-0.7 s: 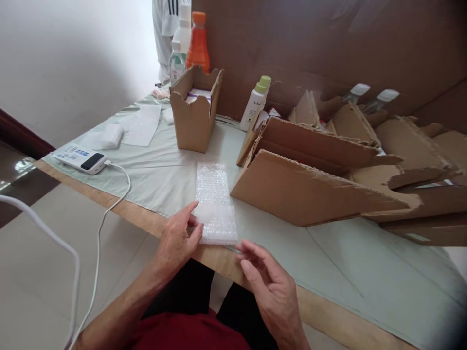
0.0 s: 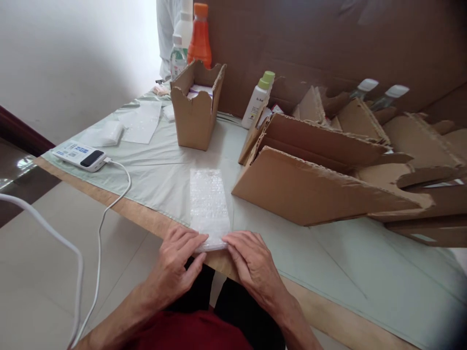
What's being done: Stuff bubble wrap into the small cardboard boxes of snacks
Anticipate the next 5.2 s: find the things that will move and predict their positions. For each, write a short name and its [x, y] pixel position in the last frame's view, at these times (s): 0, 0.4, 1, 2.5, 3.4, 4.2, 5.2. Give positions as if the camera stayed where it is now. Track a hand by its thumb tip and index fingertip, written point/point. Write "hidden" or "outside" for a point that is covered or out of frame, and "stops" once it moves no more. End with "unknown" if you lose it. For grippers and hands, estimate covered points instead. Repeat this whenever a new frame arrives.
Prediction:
rolled bubble wrap sheet: [209, 209] [208, 209] [209, 216] hidden [249, 91] stops
cardboard box with red snack bags: [310, 177] [310, 177] [310, 177] [322, 179] [323, 177] [262, 184] [209, 153]
left hand: [201, 249]/[209, 238] [197, 229]/[201, 219] [199, 230]/[200, 215] [276, 188]/[291, 185] [263, 196]/[252, 152] [216, 211]/[203, 192] [202, 208]/[175, 174]
right hand: [230, 242]/[218, 241] [226, 247]/[215, 235] [221, 243]/[213, 229] unknown

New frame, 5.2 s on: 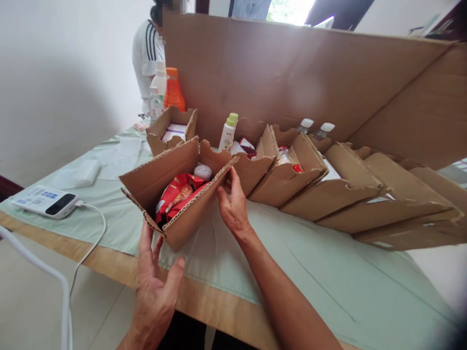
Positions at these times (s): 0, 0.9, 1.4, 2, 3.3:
cardboard box with red snack bags: [182, 193] [184, 187] [205, 160] [207, 149] [207, 149]
cardboard box with white and purple packs: [172, 130] [172, 130] [172, 130] [172, 130] [217, 254]
left hand: [178, 252]/[148, 220] [198, 249]/[172, 218] [227, 199]/[201, 174] [199, 247]/[204, 232] [160, 264]/[149, 238]
right hand: [218, 188]/[227, 165] [217, 191]/[218, 167] [220, 195]/[214, 192] [221, 195]/[214, 194] [296, 277]/[295, 235]

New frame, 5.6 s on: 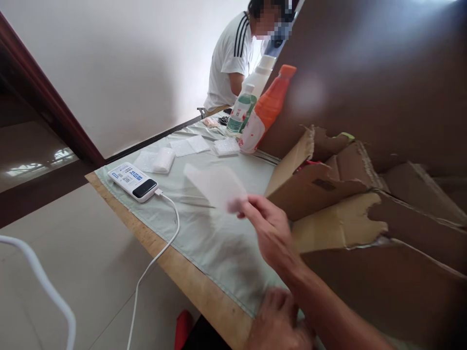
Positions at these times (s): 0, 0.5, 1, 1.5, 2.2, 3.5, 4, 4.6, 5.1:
flat bubble wrap sheet: [215, 187] outside outside outside outside outside outside outside hidden
left hand: [312, 344]/[318, 320] outside outside outside [309, 318]/[292, 302] [393, 233]/[404, 241] [423, 203]/[384, 202] outside/[460, 242] outside/[346, 322]
right hand: [242, 198]/[232, 202] outside outside outside outside outside outside outside outside

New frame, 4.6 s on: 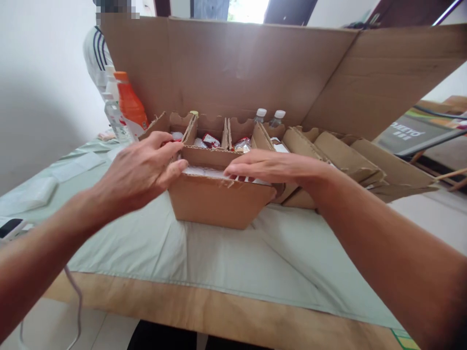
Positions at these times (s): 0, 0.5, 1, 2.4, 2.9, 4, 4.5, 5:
cardboard box with white and purple packs: [220, 193] [220, 193] [227, 195] [108, 159] [134, 148] stops
flat bubble wrap sheet: [212, 172] [219, 178] [219, 178] [219, 178] [219, 178] hidden hidden hidden
crumpled bubble wrap piece: hidden hidden hidden hidden hidden hidden [447, 153] [272, 243]
left hand: [184, 163]/[186, 153] [183, 261]/[160, 228] [195, 200]/[188, 183] [124, 188]/[87, 170] [153, 186]/[161, 195] [252, 246]/[255, 240] [251, 243]/[256, 239] [279, 253]/[275, 233]
right hand: [230, 172]/[234, 185] [264, 211]/[267, 189] [265, 217]/[272, 193] [138, 212]/[134, 210] [140, 214]/[136, 207] [381, 187]/[376, 183] outside [288, 258]/[281, 265]

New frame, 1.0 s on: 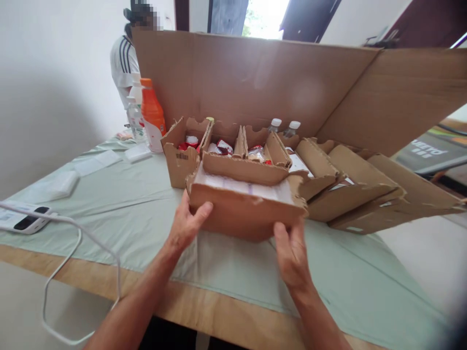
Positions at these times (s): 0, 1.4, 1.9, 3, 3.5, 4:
cardboard box with white and purple packs: [244, 201] [133, 158] [156, 149] stops
crumpled bubble wrap piece: hidden hidden hidden hidden outside [286, 253]
left hand: [214, 204]/[205, 187] [144, 186]/[113, 167] [169, 187]/[175, 196] [262, 254]/[265, 248] [261, 251]/[267, 247] [296, 263]/[289, 243]
right hand: [281, 226]/[289, 203] [153, 211]/[148, 208] [154, 212]/[150, 205] [402, 206]/[396, 201] outside [303, 270]/[295, 276]

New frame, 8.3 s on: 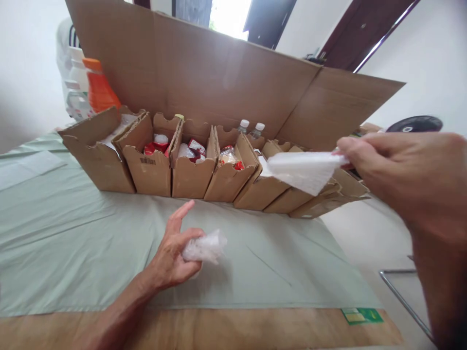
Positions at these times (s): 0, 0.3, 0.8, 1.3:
crumpled bubble wrap piece: [204, 248] [215, 279] [205, 240] [207, 292]
folded bubble wrap piece: [305, 170] [212, 244] [191, 271] hidden
left hand: [194, 253]/[204, 240] [198, 279]/[216, 265] [192, 253]/[197, 228] [189, 301]/[204, 272]
right hand: [250, 188]/[256, 200] [223, 236]/[226, 255] [219, 169]/[215, 167] [223, 221]/[221, 230]

